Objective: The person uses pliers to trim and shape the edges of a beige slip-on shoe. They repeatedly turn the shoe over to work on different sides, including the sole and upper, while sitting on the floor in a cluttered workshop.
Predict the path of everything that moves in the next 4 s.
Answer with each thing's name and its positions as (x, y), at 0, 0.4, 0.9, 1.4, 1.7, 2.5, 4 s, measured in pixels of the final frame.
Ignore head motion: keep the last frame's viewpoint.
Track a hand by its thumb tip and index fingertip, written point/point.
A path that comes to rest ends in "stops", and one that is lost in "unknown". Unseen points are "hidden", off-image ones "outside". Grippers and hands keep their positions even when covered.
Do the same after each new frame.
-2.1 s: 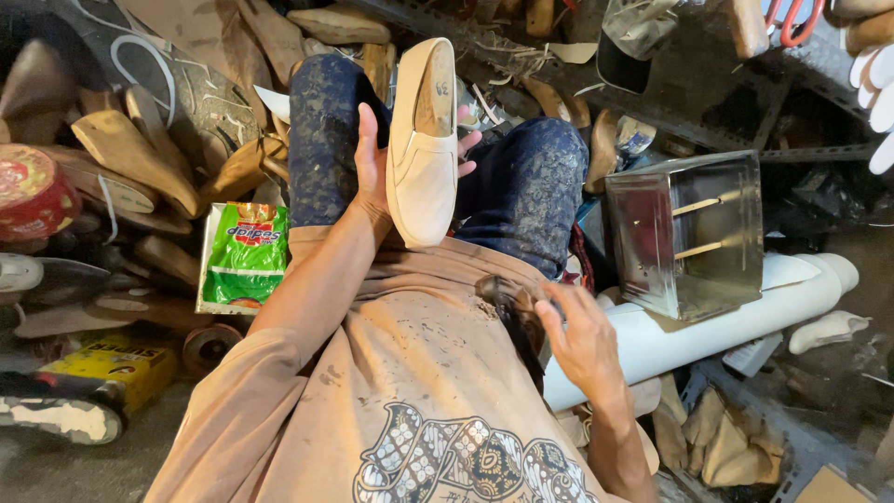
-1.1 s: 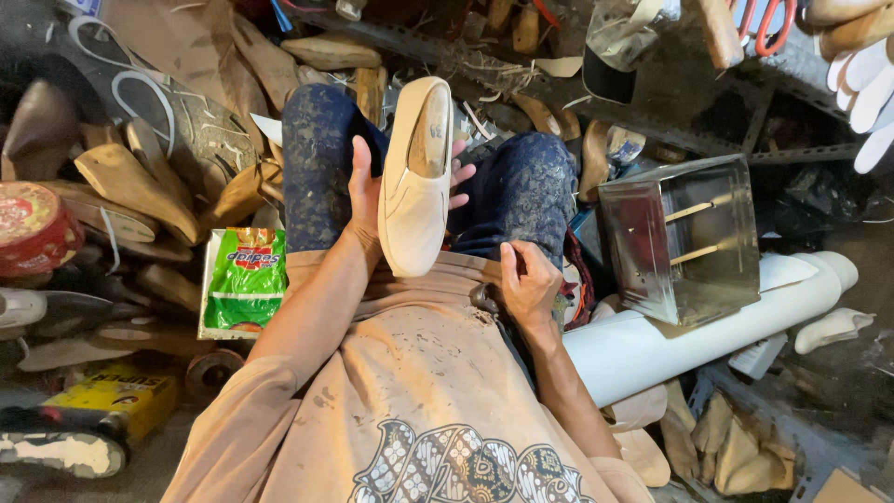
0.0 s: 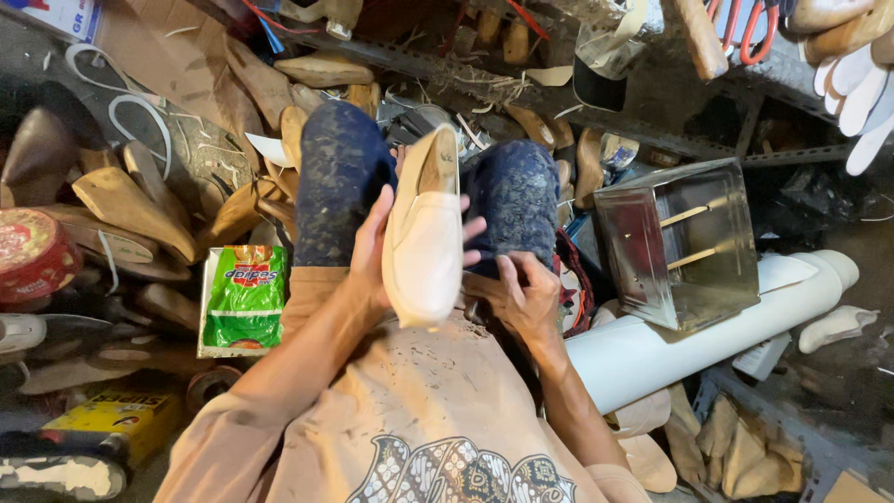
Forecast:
beige slip-on shoe upper: (425, 235) (459, 209) stops
wooden shoe last with insole: (436, 179) (459, 209) stops
left hand: (385, 192)/(454, 189) (444, 243)/(419, 210) (445, 245)/(430, 199) (411, 243)/(419, 202) (445, 229)/(421, 183) (444, 214)/(428, 181) (426, 200)/(428, 208)
right hand: (507, 252)/(504, 255) (492, 217)/(515, 200) (482, 234)/(495, 220) (489, 244)/(498, 213) (470, 228)/(501, 199) (481, 221)/(515, 190) (469, 189)/(510, 156)

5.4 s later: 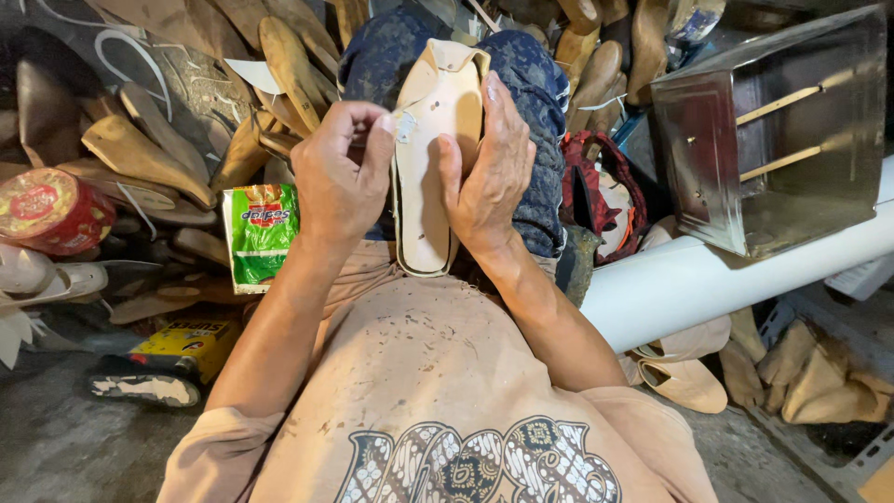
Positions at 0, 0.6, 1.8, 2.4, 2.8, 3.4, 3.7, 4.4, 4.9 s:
beige slip-on shoe upper: (436, 156) (434, 156) (435, 157) (443, 161) (462, 170) (499, 201) (512, 216) (472, 166) (496, 192)
wooden shoe last with insole: (432, 159) (430, 159) (435, 160) (443, 167) (462, 182) (487, 226) (481, 214) (469, 185) (457, 183)
black-handled metal pliers: hidden hidden (502, 279) (502, 279) (512, 295) (536, 320) (557, 322) (527, 258) (560, 281)
left hand: (387, 120)/(384, 112) (394, 142)/(399, 108) (418, 96)/(415, 80) (444, 108)/(420, 47) (456, 197)/(449, 100) (484, 237)/(505, 154) (494, 253)/(529, 180) (461, 211)/(479, 118) (480, 228)/(505, 144)
right hand: (446, 138)/(491, 90) (442, 139)/(490, 90) (473, 74)/(471, 66) (488, 68)/(489, 63) (518, 305)/(535, 293) (537, 366)/(513, 326) (571, 366)/(541, 328) (512, 300)/(502, 281) (545, 321)/(530, 300)

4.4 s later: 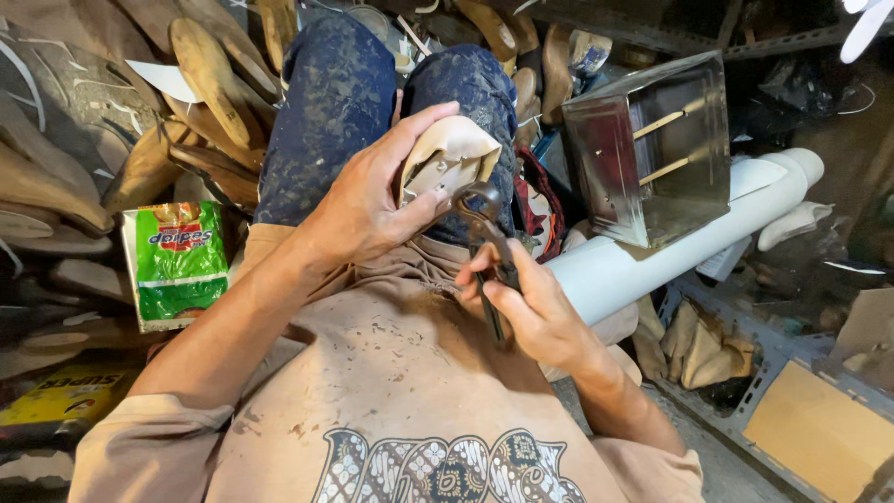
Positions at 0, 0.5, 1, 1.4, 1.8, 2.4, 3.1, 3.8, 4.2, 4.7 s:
beige slip-on shoe upper: (447, 161) (468, 186) (409, 177) (389, 174) (408, 167) (411, 159) (414, 154) (422, 153) (412, 145) (408, 150)
wooden shoe last with insole: (444, 179) (425, 180) (409, 182) (390, 177) (408, 172) (409, 164) (410, 161) (421, 160) (411, 152) (409, 156)
black-handled metal pliers: (492, 251) (524, 269) outside (566, 113) (483, 282) stops
left hand: (438, 204)/(456, 113) (454, 221)/(479, 139) (416, 146)/(410, 72) (338, 189)/(298, 118) (380, 165)/(361, 129) (367, 151)/(369, 120) (372, 132)/(393, 110) (424, 113)/(432, 56) (436, 103)/(432, 49) (435, 114)/(439, 62)
right hand: (486, 290)/(474, 273) (524, 302)/(507, 286) outside (566, 174)/(533, 167) (463, 196)/(481, 151) (432, 154)/(468, 81) (433, 158)/(464, 94) (466, 88)/(456, 74) (459, 73)/(454, 68) (458, 81)/(444, 77)

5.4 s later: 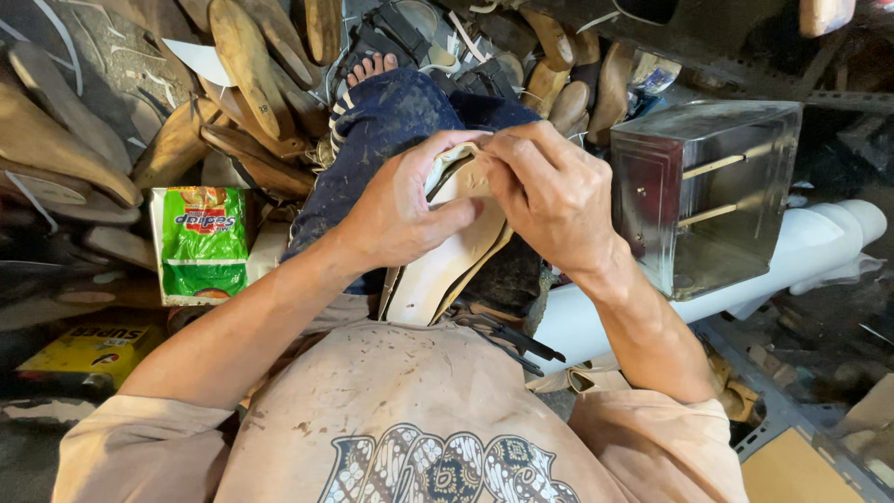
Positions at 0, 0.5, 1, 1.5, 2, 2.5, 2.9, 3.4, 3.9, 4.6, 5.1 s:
beige slip-on shoe upper: (441, 238) (449, 231) (448, 262) (446, 232) (445, 242) (414, 218) (396, 198) (406, 200) (444, 212) (636, 254) (430, 236)
wooden shoe last with insole: (440, 247) (447, 240) (446, 271) (453, 254) (449, 260) (478, 247) (476, 232) (506, 248) (315, 179) stops
left hand: (476, 204)/(487, 136) (475, 208)/(486, 146) (457, 241)/(475, 165) (405, 328)/(391, 140) (344, 421)/(394, 181) (307, 197)/(317, 199) (288, 208)/(284, 177) (301, 182)/(309, 167) (369, 235)/(364, 240) (419, 325)/(445, 268) (293, 222)/(331, 188)
right hand: (487, 147)/(482, 143) (517, 174)/(511, 103) (557, 219)/(561, 155) (547, 274)/(483, 252) (546, 269)/(490, 251) (502, 262)/(517, 210) (497, 260)/(513, 209) (510, 267)/(543, 218) (546, 279)/(566, 255) (732, 316)/(743, 333) (549, 285)/(571, 298)

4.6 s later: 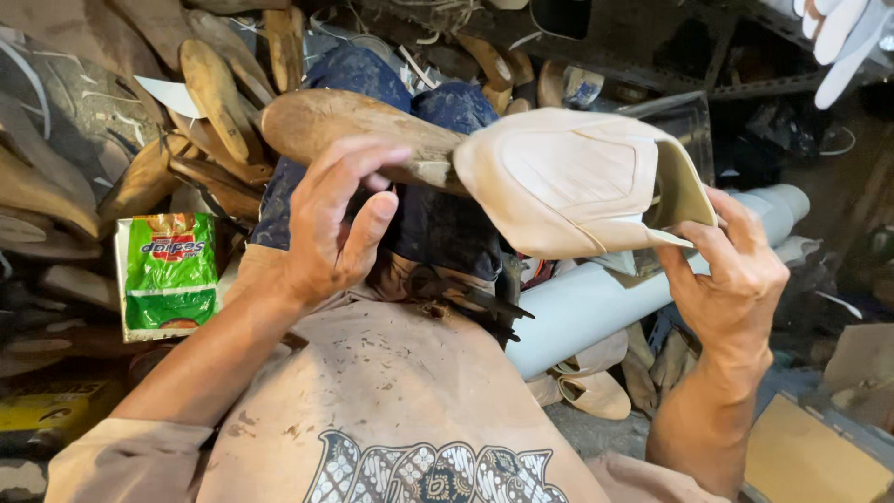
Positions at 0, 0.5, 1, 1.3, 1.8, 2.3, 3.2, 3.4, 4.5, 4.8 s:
beige slip-on shoe upper: (580, 182) (392, 154) (363, 145) (359, 139) (355, 128) (360, 128) (357, 132) (354, 130) (361, 135) (376, 141)
wooden shoe last with insole: (370, 137) (370, 137) (438, 164) (437, 159) (425, 153) (432, 155) (431, 160) (428, 163) (426, 170) (439, 184)
left hand: (385, 198)/(406, 168) (266, 156)/(300, 131) (250, 140)/(254, 146) (249, 135)/(248, 140) (239, 111)/(236, 124) (241, 110)/(234, 128) (247, 118)/(238, 134) (253, 115)/(243, 130) (266, 100)/(267, 113) (294, 125)/(292, 135)
right hand: (669, 218)/(680, 226) (506, 207)/(526, 210) (463, 193)/(477, 150) (462, 187)/(473, 141) (466, 184)/(472, 135) (469, 186)/(477, 136) (502, 164)/(488, 148) (506, 167)/(488, 151) (464, 191)/(481, 142) (355, 210)/(364, 161)

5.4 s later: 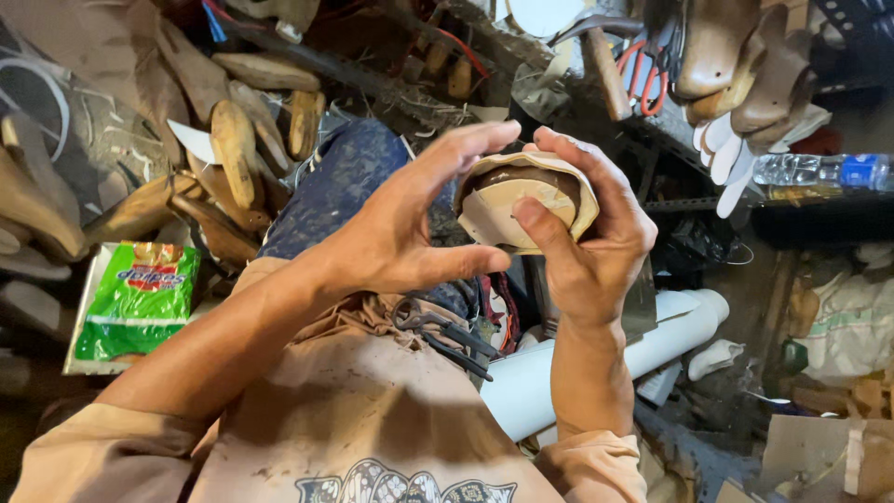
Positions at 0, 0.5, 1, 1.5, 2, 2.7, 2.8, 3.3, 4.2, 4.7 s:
beige slip-on shoe upper: (528, 198) (666, 224) (498, 246) (422, 142) (349, 181) (314, 226) (312, 234) (306, 214) (369, 193) (389, 241)
wooden shoe last with insole: (522, 207) (658, 236) (492, 251) (423, 173) (327, 227) (429, 215) (428, 220) (292, 264) (337, 146) (342, 165)
black-handled metal pliers: (444, 333) (444, 333) (444, 333) (444, 333) (444, 333) (444, 333) (444, 333) (447, 331) (456, 326) (482, 361)
left hand: (502, 263)/(510, 134) (630, 249)/(642, 173) (493, 262)/(520, 208) (391, 134)/(396, 62) (275, 176)/(284, 81) (148, 219)/(162, 120) (133, 225)/(146, 128) (170, 187)/(181, 96) (396, 237)/(403, 172) (401, 291)/(448, 247)
right hand: (529, 200)/(568, 147) (671, 238)/(704, 169) (490, 238)/(507, 187) (521, 292)/(523, 201) (443, 289)/(456, 213) (447, 345)/(465, 234) (441, 348)/(470, 245) (465, 339)/(486, 234) (449, 350)/(437, 348) (485, 398)/(452, 352)

